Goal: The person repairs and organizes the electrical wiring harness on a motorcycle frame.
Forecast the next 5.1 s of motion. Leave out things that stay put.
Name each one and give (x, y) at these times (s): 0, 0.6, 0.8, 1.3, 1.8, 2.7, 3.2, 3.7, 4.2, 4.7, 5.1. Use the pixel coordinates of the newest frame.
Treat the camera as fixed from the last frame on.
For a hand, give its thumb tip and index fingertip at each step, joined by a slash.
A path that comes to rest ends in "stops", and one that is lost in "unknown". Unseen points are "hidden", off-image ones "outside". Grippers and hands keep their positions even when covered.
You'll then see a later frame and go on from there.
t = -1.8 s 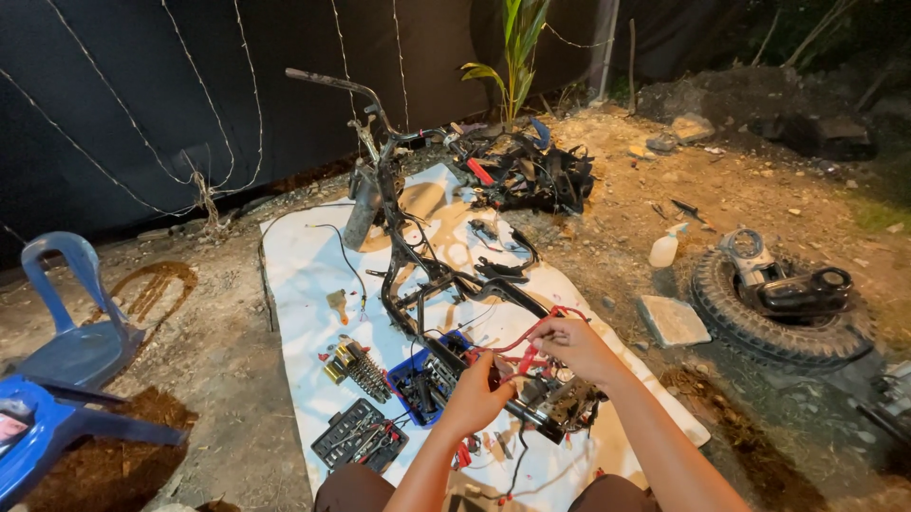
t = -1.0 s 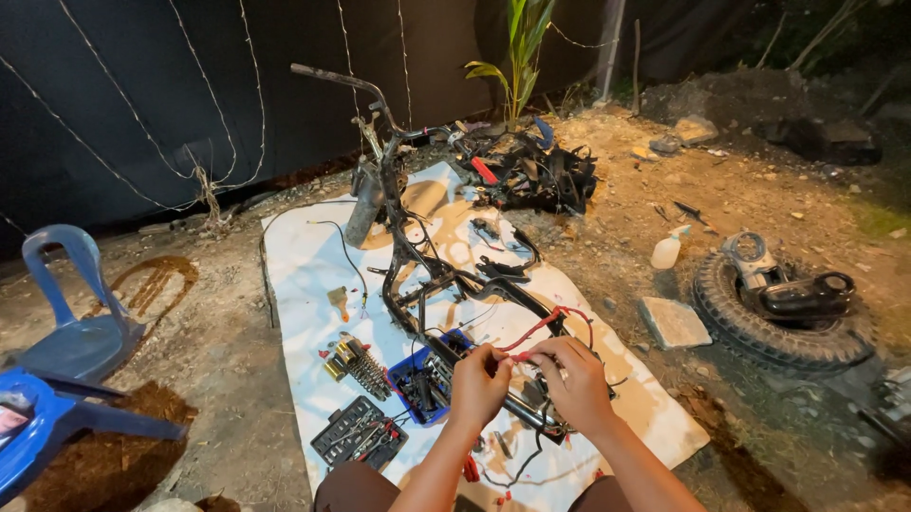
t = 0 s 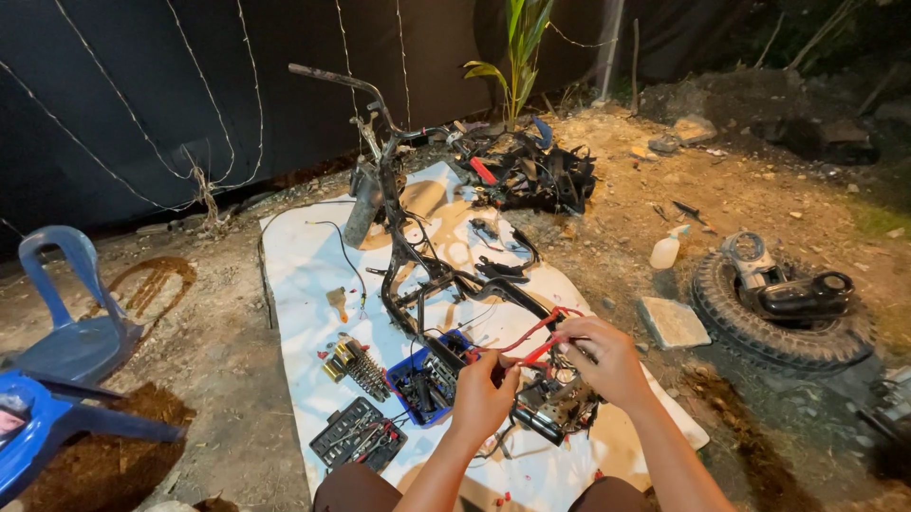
red electrical tape: (545, 347) (538, 352) (539, 353) (537, 355) (527, 365) (523, 375) (526, 381) (529, 369) (537, 373) (538, 372) (531, 378)
right hand: (562, 347)/(560, 337) (550, 349)/(552, 333) (549, 350)/(543, 340) (537, 360)/(534, 348) (531, 363)/(531, 360) (529, 391)/(537, 382) (531, 400)/(536, 391) (532, 384)/(536, 376) (539, 384)/(549, 383) (544, 382)/(563, 391) (535, 395)/(552, 403)

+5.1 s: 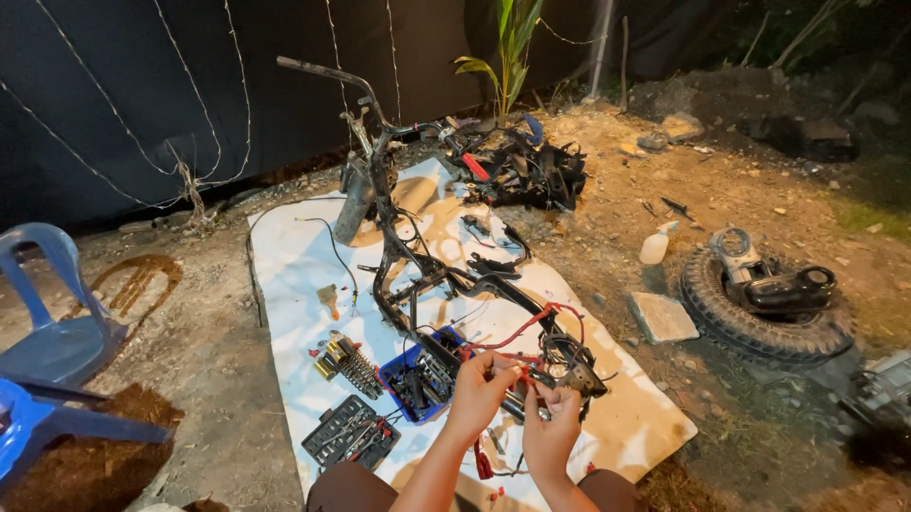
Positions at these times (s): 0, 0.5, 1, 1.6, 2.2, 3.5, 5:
right hand: (531, 391)/(547, 398) (561, 396)/(568, 397) (530, 364)/(520, 376) (535, 360)/(528, 355) (531, 370)/(527, 365) (535, 402)/(525, 389) (520, 430)/(523, 421)

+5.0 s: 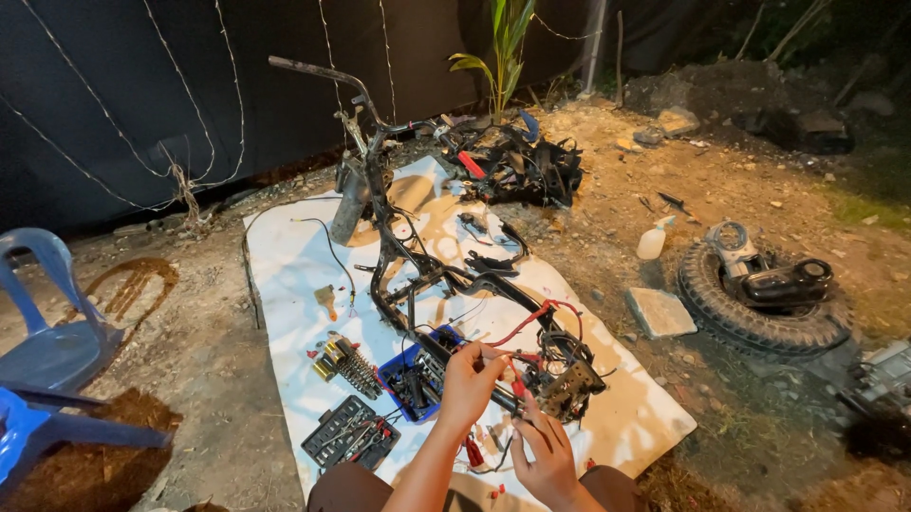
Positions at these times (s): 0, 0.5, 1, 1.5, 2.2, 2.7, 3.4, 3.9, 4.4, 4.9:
red electrical tape: (520, 388) (520, 389) (527, 384) (532, 348) (526, 328) (530, 334) (509, 367) (515, 371) (518, 366) (524, 367)
left hand: (504, 358)/(501, 365) (518, 376)/(513, 378) (522, 383)/(517, 384) (510, 383)/(519, 357) (488, 366)/(485, 366) (496, 364)/(492, 360) (485, 346)/(484, 343) (489, 346)/(485, 341) (493, 347)/(487, 343) (498, 350)/(492, 346)
right hand: (516, 430)/(518, 420) (555, 341)/(534, 355) (534, 370)/(513, 369) (541, 340)/(532, 336) (537, 320)/(535, 317) (541, 323)/(537, 318) (527, 402)/(514, 384) (528, 387)/(536, 364) (529, 368)/(526, 364) (532, 364)/(557, 342)

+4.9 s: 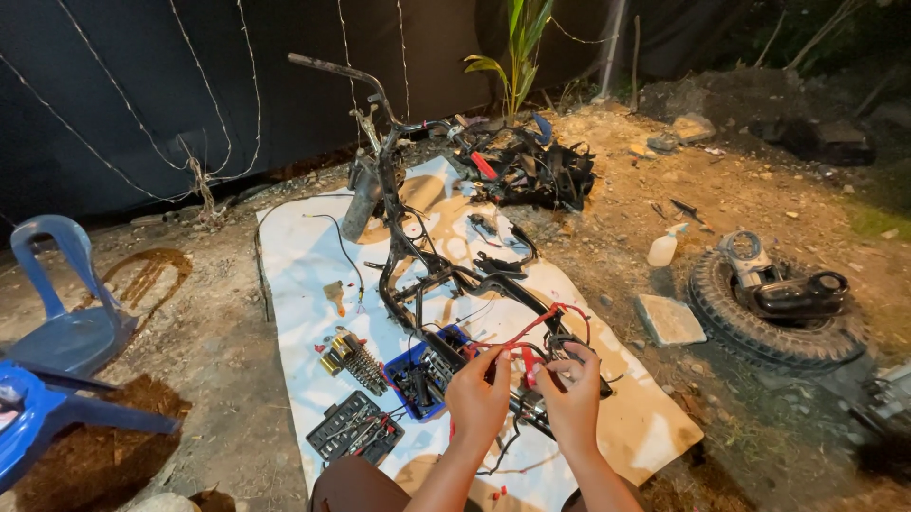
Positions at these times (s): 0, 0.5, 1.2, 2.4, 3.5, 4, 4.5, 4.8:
left hand: (506, 353)/(499, 349) (507, 355)/(500, 351) (509, 356)/(502, 351) (513, 359)/(508, 356) (532, 383)/(531, 374) (506, 364)/(510, 364) (512, 364)/(515, 368) (512, 373)/(515, 374)
right hand: (539, 368)/(565, 347) (551, 367)/(565, 358) (532, 376)/(530, 366) (547, 368)/(546, 367) (544, 366)/(537, 358) (536, 375)/(530, 373) (578, 409)/(568, 406) (541, 362)/(525, 368)

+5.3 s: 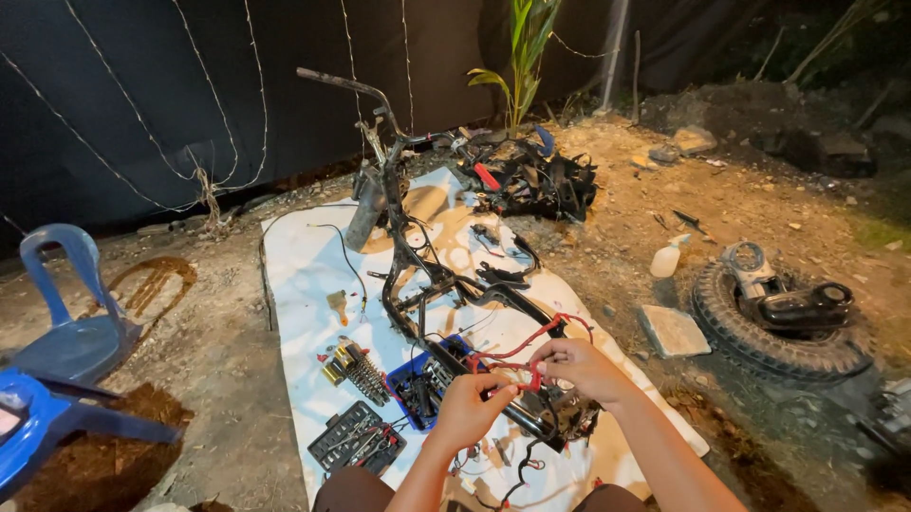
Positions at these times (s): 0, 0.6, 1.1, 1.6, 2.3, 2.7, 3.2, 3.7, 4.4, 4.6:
red electrical tape: (535, 378) (521, 387) (523, 389) (524, 390) (528, 378) (531, 386) (537, 397) (532, 388) (529, 380) (533, 374)
left hand: (513, 390)/(511, 390) (507, 369)/(505, 369) (505, 367)/(510, 372) (506, 368)/(510, 375) (519, 384)/(523, 384) (524, 394)/(523, 389) (534, 405)/(529, 397) (531, 404)/(521, 380) (521, 391)/(508, 391) (520, 384)/(507, 386)
right hand: (538, 367)/(533, 365) (525, 423)/(518, 407) (529, 412)/(533, 402) (536, 409)/(537, 399) (534, 390)/(549, 373) (538, 394)/(545, 389) (544, 380)/(532, 389) (540, 382)/(526, 379) (540, 384)/(534, 375) (542, 375)/(538, 364)

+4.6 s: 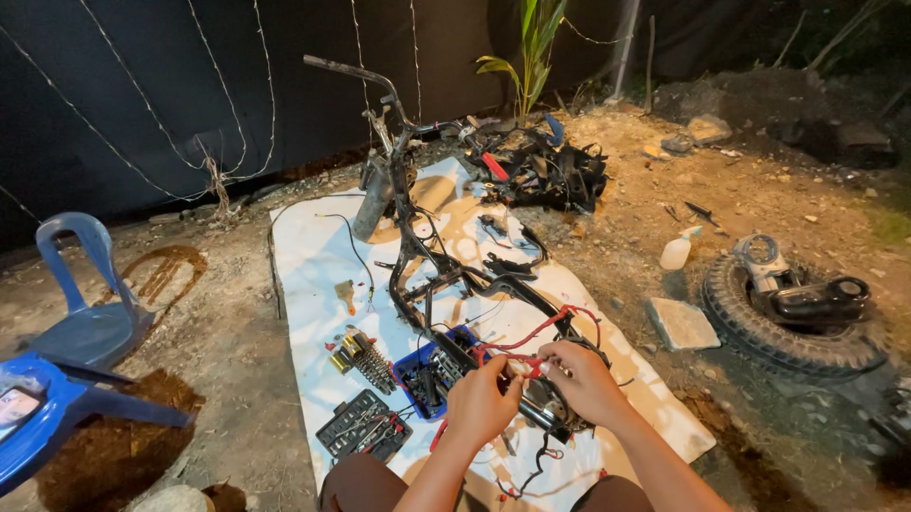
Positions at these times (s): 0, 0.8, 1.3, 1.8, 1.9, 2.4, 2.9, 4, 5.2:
red electrical tape: (537, 368) (524, 367) (523, 386) (519, 371) (521, 375) (518, 376) (535, 389) (533, 358) (527, 338)
left hand: (522, 378)/(509, 380) (506, 355)/(500, 363) (515, 369)/(515, 376) (500, 352)/(502, 361) (503, 352)/(504, 362) (507, 361)/(503, 371) (519, 368)/(511, 378) (517, 376)/(504, 386) (510, 365)/(495, 372)
right hand: (545, 369)/(541, 359) (534, 377)/(535, 368) (531, 408)/(525, 386) (516, 419)/(521, 393) (514, 431)/(523, 399) (539, 459)/(555, 430) (536, 364)/(521, 385) (537, 352)/(535, 332) (536, 320)/(561, 315)

